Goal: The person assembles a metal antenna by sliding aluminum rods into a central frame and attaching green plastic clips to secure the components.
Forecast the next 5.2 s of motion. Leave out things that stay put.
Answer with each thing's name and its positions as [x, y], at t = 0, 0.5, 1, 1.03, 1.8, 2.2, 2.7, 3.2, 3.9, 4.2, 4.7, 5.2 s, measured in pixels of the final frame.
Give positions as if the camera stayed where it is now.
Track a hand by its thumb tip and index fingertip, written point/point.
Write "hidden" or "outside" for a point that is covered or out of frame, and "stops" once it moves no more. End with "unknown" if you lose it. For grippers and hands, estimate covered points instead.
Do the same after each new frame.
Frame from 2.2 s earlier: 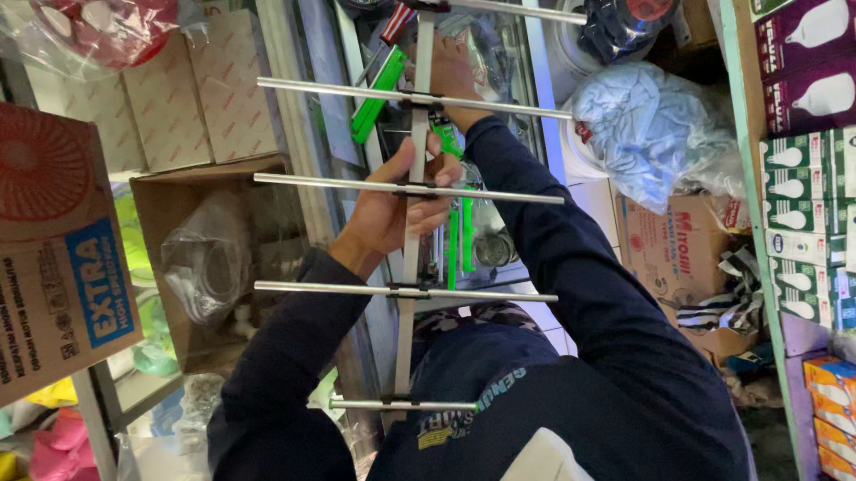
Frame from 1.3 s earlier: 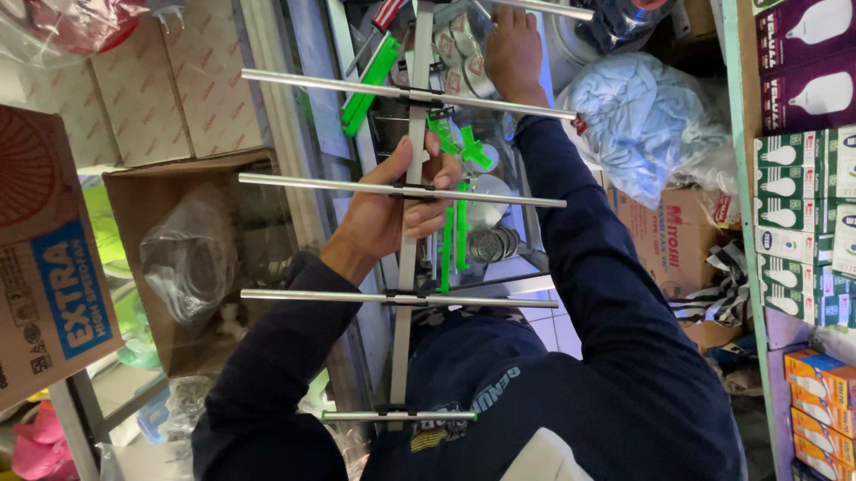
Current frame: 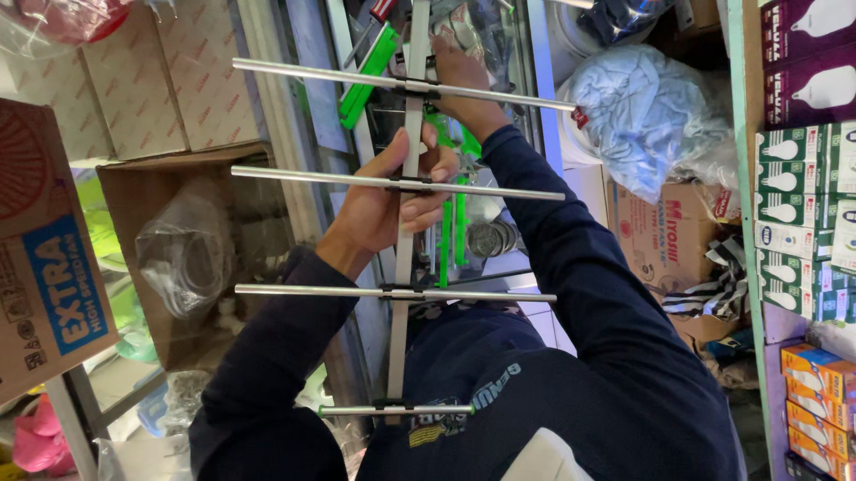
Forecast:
aluminum antenna with green box: [411, 154] [415, 164] [417, 172] [417, 172] [434, 163] [441, 160] [441, 162] [447, 149] [455, 126] [534, 109] [534, 139] [584, 122]
green Y-shaped plastic clip: [440, 131] [440, 131] [440, 131] [440, 131] [440, 131] [440, 131] [466, 120] [490, 110] [657, 139] outside hidden hidden
green Y-shaped plastic clip: [469, 143] [469, 143] [469, 143] [469, 143] [486, 132] [494, 123] [503, 124] [512, 124] [691, 116] hidden hidden hidden
left hand: [395, 131]/[428, 143] [398, 136]/[433, 149] [402, 136]/[431, 155] [403, 135]/[432, 154] [422, 128]/[450, 147] [428, 123]/[459, 137] [429, 126]/[459, 140] [433, 125]/[463, 142] [420, 161]/[442, 184] [442, 201]/[456, 210] [466, 203]/[486, 201] [466, 82]/[602, 153]
right hand: [430, 87]/[438, 46] [456, 63]/[463, 43] [500, 93]/[512, 64] [491, 105]/[502, 80] [480, 135]/[484, 115] [486, 123]/[491, 106] [440, 140]/[448, 120] [487, 131]/[488, 92] [687, 96]/[691, 70] outside outside [839, 23]/[826, 15]

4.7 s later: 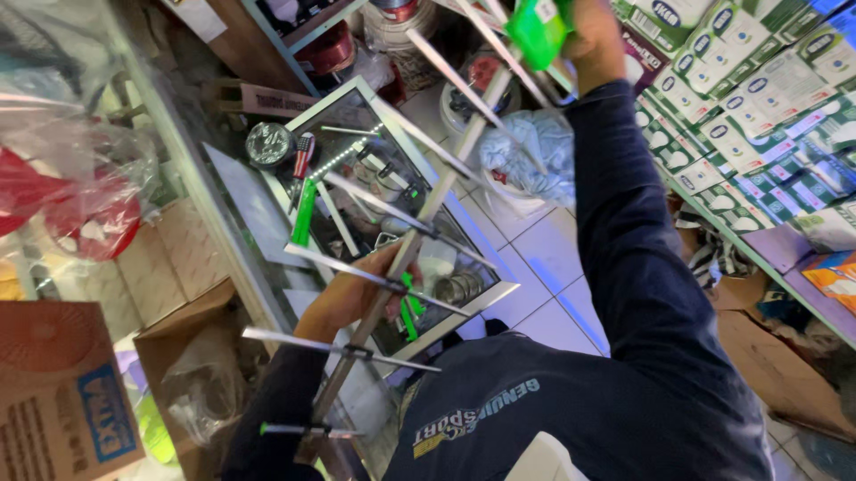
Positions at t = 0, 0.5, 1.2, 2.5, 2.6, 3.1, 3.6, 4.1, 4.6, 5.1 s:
aluminum antenna with green box: [441, 190] [461, 161] [481, 94] [322, 107] [339, 106] [340, 145] [362, 185] [408, 171] [412, 183] [412, 193]
green Y-shaped plastic clip: hidden hidden hidden hidden hidden [485, 312] [476, 321] [484, 293] [478, 292] [481, 301]
left hand: [394, 256]/[421, 250] [301, 180]/[426, 176] [326, 151]/[347, 64] [280, 91]/[330, 76] [298, 95]/[356, 77] [289, 128]/[322, 93] [330, 191]/[361, 188] [355, 217]/[378, 216] [386, 234]/[383, 230] [320, 223]/[330, 215]
right hand: outside [619, 8]/[607, 9] [550, 152]/[542, 144] [490, 233]/[487, 211] [475, 253]/[468, 225] [467, 287]/[463, 277] [471, 310]/[463, 293] [483, 289]/[482, 281] [477, 292]/[476, 283] [478, 300]/[479, 293]

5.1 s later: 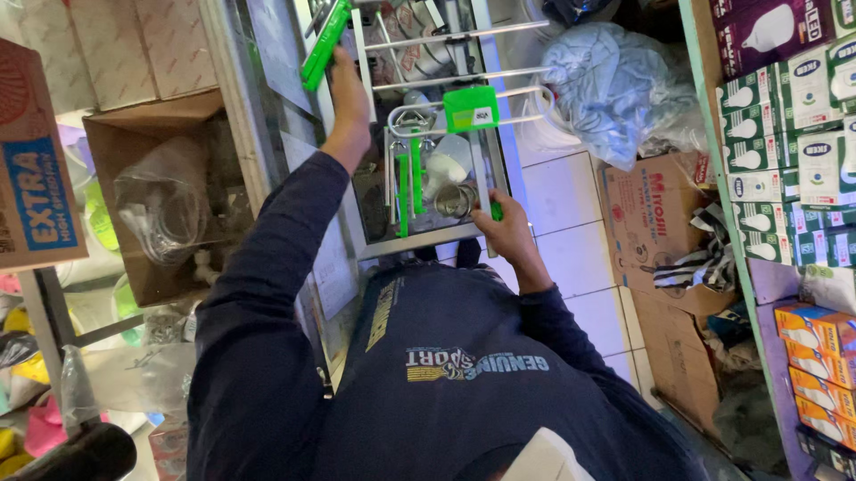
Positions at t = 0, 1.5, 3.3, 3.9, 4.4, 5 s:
aluminum antenna with green box: [460, 60] [483, 51] [441, 60] [442, 43] [437, 96] [408, 92]
green Y-shaped plastic clip: [496, 210] [557, 270] [499, 186] [497, 145] [481, 215] [494, 185]
left hand: [335, 49]/[348, 47] outside unknown
right hand: [476, 212]/[478, 205] [533, 274]/[533, 263] [470, 186]/[465, 169] [470, 141]/[458, 94] [458, 220]/[463, 171] [497, 184]/[489, 141]

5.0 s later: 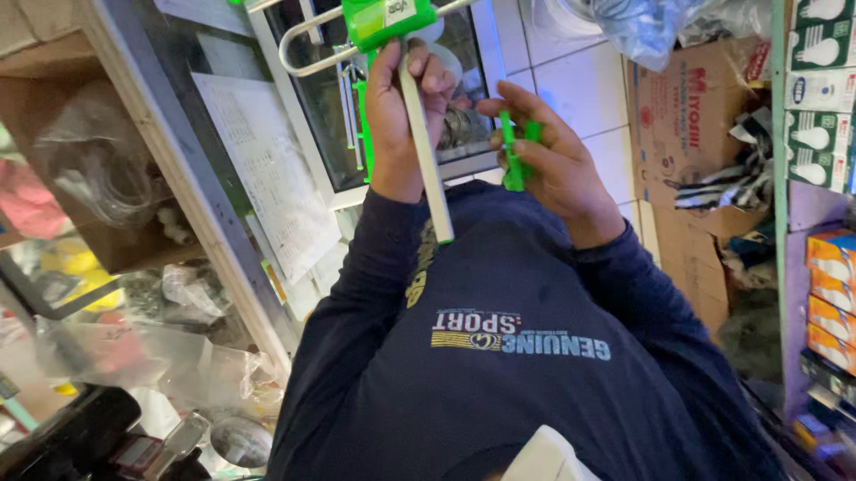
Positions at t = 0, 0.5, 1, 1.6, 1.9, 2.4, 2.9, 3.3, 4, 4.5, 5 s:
aluminum antenna with green box: [395, 27] [376, 28] [390, 4] [412, 18] [486, 15] [499, 7] [441, 15] [431, 14] [420, 14] [410, 14] [389, 12]
green Y-shaped plastic clip: [510, 150] [556, 122] [592, 101] [571, 127] [550, 138] [547, 137] [521, 107] [494, 97] [467, 110] [454, 102] [429, 102]
green Y-shaped plastic clip: [530, 138] [450, 126] [480, 145] stops
left hand: [389, 48]/[404, 62] [367, 44]/[382, 61] [390, 37]/[408, 61] [416, 37]/[429, 58] [487, 14]/[495, 13] outside [447, 31]/[457, 27] [439, 38]/[456, 45] [421, 36]/[444, 43] [409, 37]/[448, 49] [388, 36]/[438, 50]
right hand: [514, 149]/[502, 91] [457, 129]/[444, 104] [598, 65]/[585, 51] [578, 115]/[579, 69] [549, 143]/[547, 116] [552, 123]/[564, 78] [519, 108]/[532, 79] [483, 104]/[490, 73] [477, 129]/[469, 97] [472, 110]/[457, 86] [451, 134]/[441, 94]

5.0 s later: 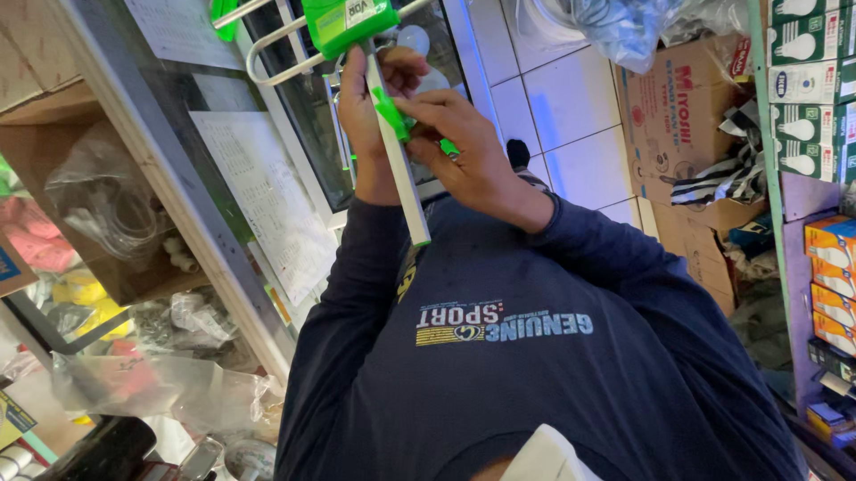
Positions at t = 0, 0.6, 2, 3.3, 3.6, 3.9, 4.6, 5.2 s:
aluminum antenna with green box: [350, 27] [349, 16] outside [376, 7] [397, 1] [425, 2] [418, 8] [424, 9]
green Y-shaped plastic clip: [391, 115] [384, 115] [493, 60] [429, 127] [436, 128] [450, 123] [449, 116] [453, 116]
left hand: [352, 50]/[402, 62] [350, 49]/[386, 58] outside/[471, 19] [396, 46]/[419, 53] [403, 39]/outside [394, 79]/[456, 40] [436, 104]/[467, 88] [440, 110]/[466, 83]
right hand: [416, 145]/[401, 106] [411, 152]/[396, 108] [489, 102]/[510, 74] [428, 211]/[429, 195] [430, 206]/[433, 185] [439, 191]/[447, 170] [437, 183]/[439, 146] [438, 183]/[437, 157]

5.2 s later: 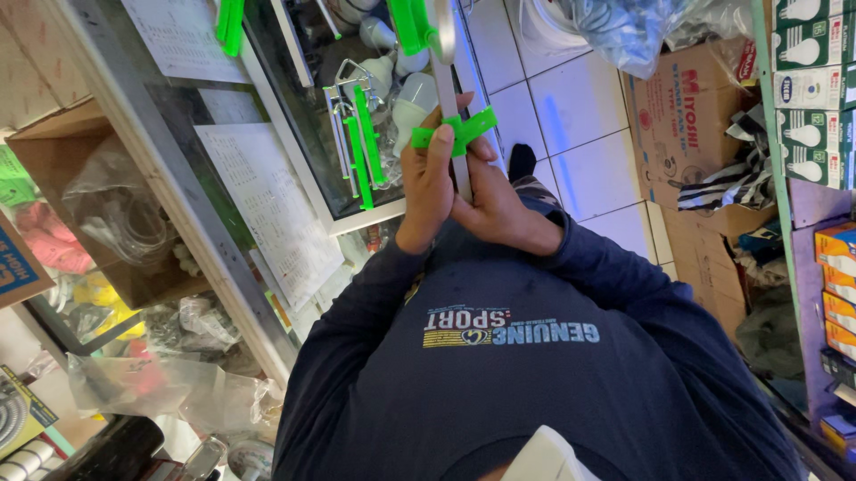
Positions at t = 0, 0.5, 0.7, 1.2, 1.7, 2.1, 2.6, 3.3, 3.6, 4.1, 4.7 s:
aluminum antenna with green box: [428, 29] [424, 30] [425, 33] [428, 35] [426, 38] [418, 34] [424, 40] [418, 44] [419, 38] outside [452, 9]
green Y-shaped plastic clip: [456, 131] [456, 132] [456, 135] [460, 140] [462, 147] [458, 138] [466, 146] [463, 150] [464, 146] [495, 136] [503, 128]
left hand: [443, 125]/[468, 99] [444, 106]/[489, 87] [452, 111]/[491, 98] [453, 120]/[494, 109] [459, 132]/[499, 115] [425, 117]/[489, 98] [455, 128]/[500, 114] [453, 134]/[496, 118] [454, 127]/[497, 112] [447, 78]/[515, 48] [467, 86]/[493, 84]
right hand: [443, 195]/[442, 169] [448, 199]/[438, 147] [450, 202]/[439, 163] [453, 207]/[446, 157] [453, 210]/[443, 176] [449, 206]/[446, 180] [454, 212]/[448, 157] [456, 214]/[444, 174] [457, 210]/[443, 163] [487, 210]/[489, 194] [506, 199]/[495, 192]

